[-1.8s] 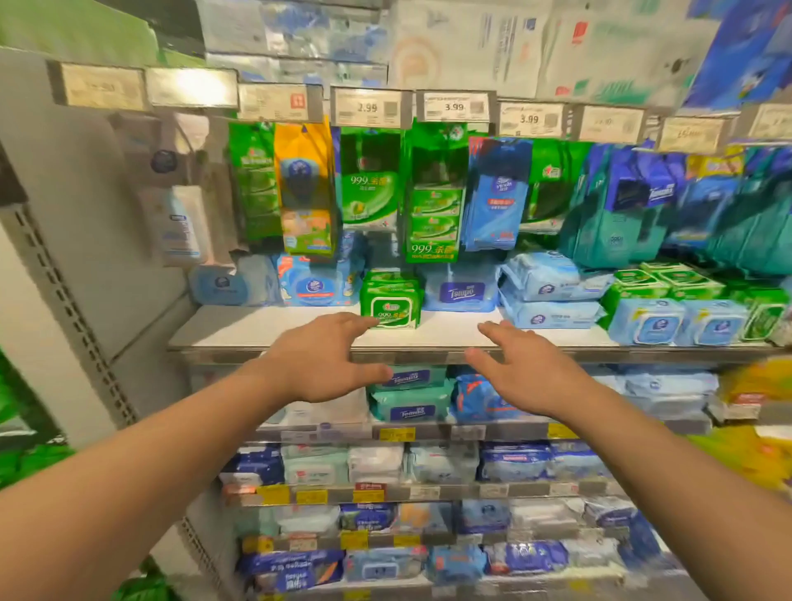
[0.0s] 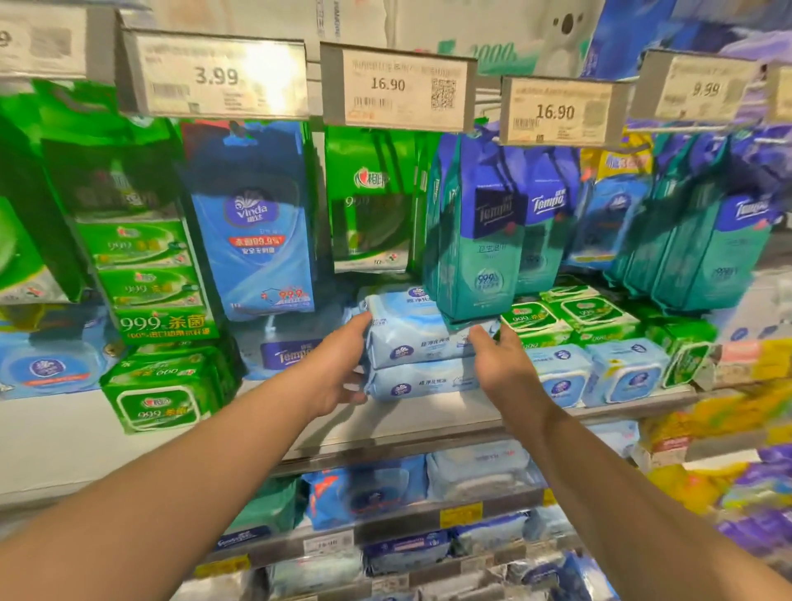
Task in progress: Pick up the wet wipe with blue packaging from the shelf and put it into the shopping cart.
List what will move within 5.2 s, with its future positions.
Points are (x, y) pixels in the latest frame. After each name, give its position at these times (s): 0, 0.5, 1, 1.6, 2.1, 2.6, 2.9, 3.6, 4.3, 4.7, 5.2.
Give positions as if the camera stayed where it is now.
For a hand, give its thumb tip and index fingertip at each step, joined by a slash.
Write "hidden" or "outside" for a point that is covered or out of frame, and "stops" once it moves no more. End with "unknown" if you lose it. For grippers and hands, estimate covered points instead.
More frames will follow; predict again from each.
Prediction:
stack of large light-blue Vinda wipe packs: (423, 343) (415, 341) (397, 361) (394, 363) (343, 391) (115, 531) outside hidden hidden outside outside
left hand: (372, 312)/(389, 341) (381, 296)/(410, 330) (348, 318)/(367, 344) (361, 313)/(387, 334) (289, 332)/(321, 354) (1, 475)/(64, 478) outside unknown
right hand: (473, 327)/(476, 332) (466, 324)/(464, 335) (466, 352)/(443, 358) (441, 332)/(417, 327) (392, 341)/(359, 338) (255, 371)/(189, 400) outside unknown

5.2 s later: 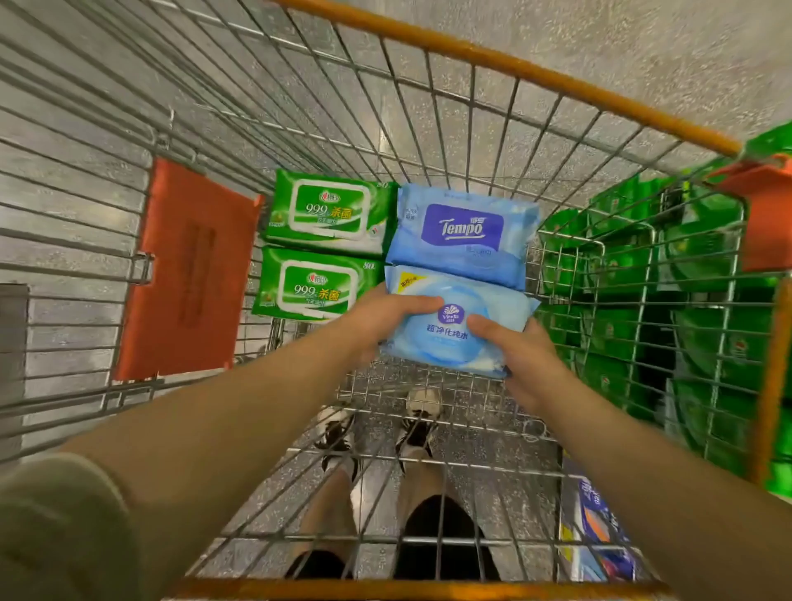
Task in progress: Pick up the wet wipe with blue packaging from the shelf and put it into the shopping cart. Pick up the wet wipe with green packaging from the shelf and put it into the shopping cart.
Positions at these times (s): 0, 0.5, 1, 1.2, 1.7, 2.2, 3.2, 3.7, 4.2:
left hand: (440, 309)/(437, 299) (435, 293)/(409, 282) (424, 214)/(334, 70) (382, 134)/outside unknown
right hand: (466, 325)/(474, 303) (501, 306)/(520, 307) (609, 194)/(652, 141) outside unknown

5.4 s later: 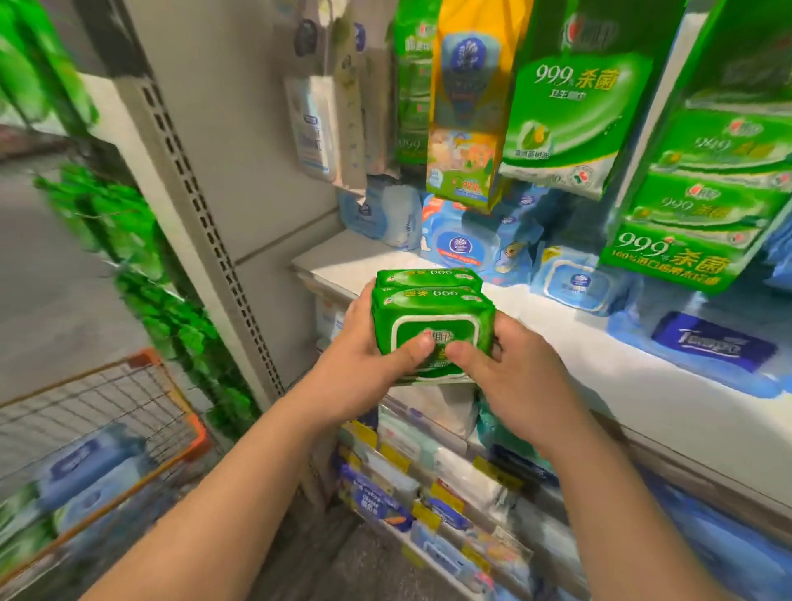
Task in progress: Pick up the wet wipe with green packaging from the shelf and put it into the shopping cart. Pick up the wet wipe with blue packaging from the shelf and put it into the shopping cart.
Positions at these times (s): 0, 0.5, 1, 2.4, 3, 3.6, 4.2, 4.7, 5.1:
pair of small green wipe packs: (432, 325) (195, 376) outside (134, 425) (166, 434) (138, 425) (136, 434) stops
left hand: (444, 327)/(423, 274) (153, 373)/(139, 346) outside (124, 420)/(122, 428) (156, 433)/(147, 442) (132, 425)/(132, 430) outside outside outside
right hand: (446, 343)/(450, 337) (185, 378)/(210, 381) outside (111, 426)/(126, 417) (151, 433)/(171, 420) (136, 421)/(150, 414) (23, 370)/(39, 350) outside (7, 320)/(45, 276)

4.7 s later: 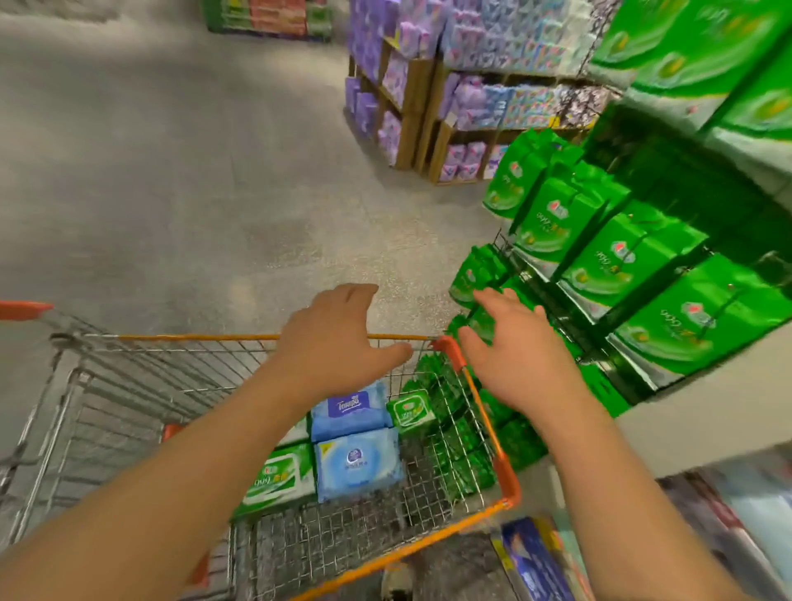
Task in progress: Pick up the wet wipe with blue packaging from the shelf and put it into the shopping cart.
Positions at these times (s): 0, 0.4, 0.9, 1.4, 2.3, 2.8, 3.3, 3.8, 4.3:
left hand: (413, 342)/(379, 275) (637, 463)/(600, 325) outside unknown
right hand: (461, 325)/(476, 282) (692, 444)/(716, 382) outside unknown

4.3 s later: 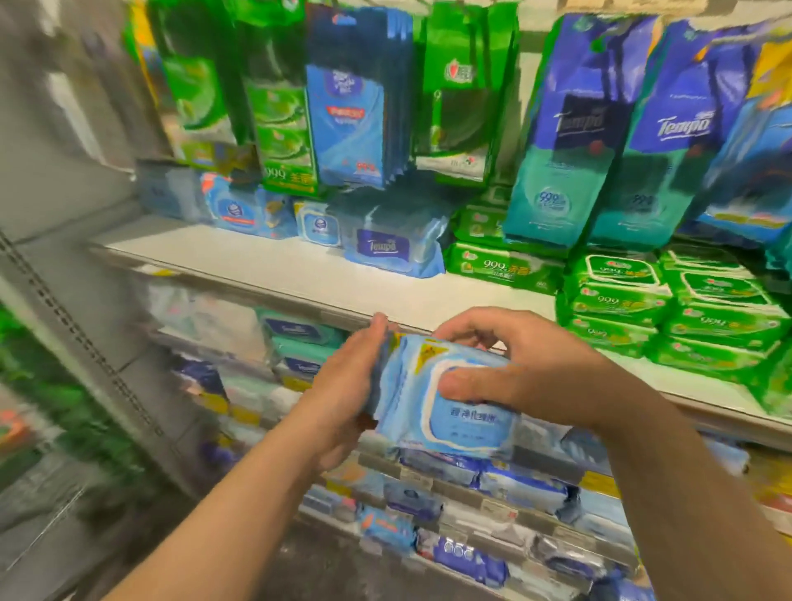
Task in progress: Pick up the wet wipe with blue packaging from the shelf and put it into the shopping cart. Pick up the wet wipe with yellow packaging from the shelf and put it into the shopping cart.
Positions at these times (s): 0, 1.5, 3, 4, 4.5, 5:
small light-blue wipe pack: (454, 399) outside outside (2, 479) stops
left hand: (391, 319)/(411, 331) outside outside outside outside outside
right hand: (440, 384)/(439, 349) outside outside outside outside outside

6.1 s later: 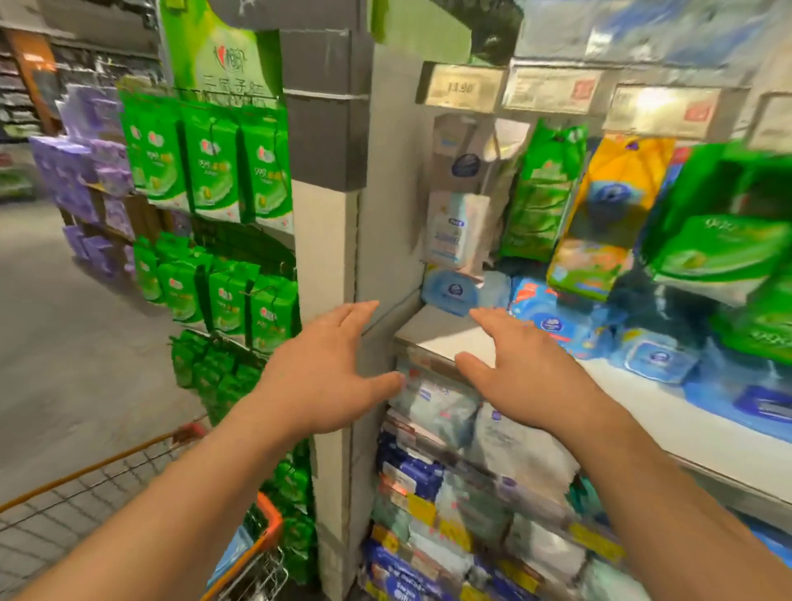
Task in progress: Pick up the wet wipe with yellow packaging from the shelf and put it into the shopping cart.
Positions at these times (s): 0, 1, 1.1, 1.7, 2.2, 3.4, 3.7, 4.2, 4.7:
yellow Vinda wipe bag: (606, 217) (606, 217) (606, 217) (614, 215) (607, 219) (578, 229) (457, 250) (82, 375) outside
left hand: (408, 369)/(380, 286) (561, 277)/(536, 234) (562, 263)/(540, 228) (596, 219)/(586, 220) (597, 209)/(584, 218) (599, 260)/(509, 215) (481, 289)/(404, 255) (60, 370)/(51, 378) outside
right hand: (458, 347)/(470, 303) (578, 270)/(581, 243) (584, 258)/(612, 225) (591, 238)/(614, 231) (591, 224)/(617, 230) (595, 271)/(565, 262) (483, 293)/(460, 277) (113, 376)/(119, 370) outside

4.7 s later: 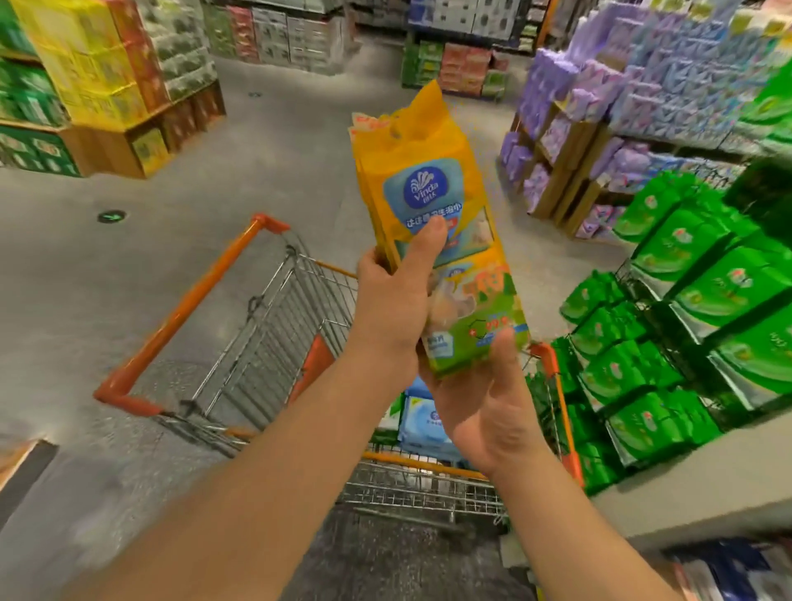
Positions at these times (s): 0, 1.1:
yellow Vinda wipe bag: (438, 233) (389, 395)
left hand: (446, 229)/(426, 236) (375, 389)/(365, 402)
right hand: (488, 316)/(444, 290) (405, 408)/(399, 409)

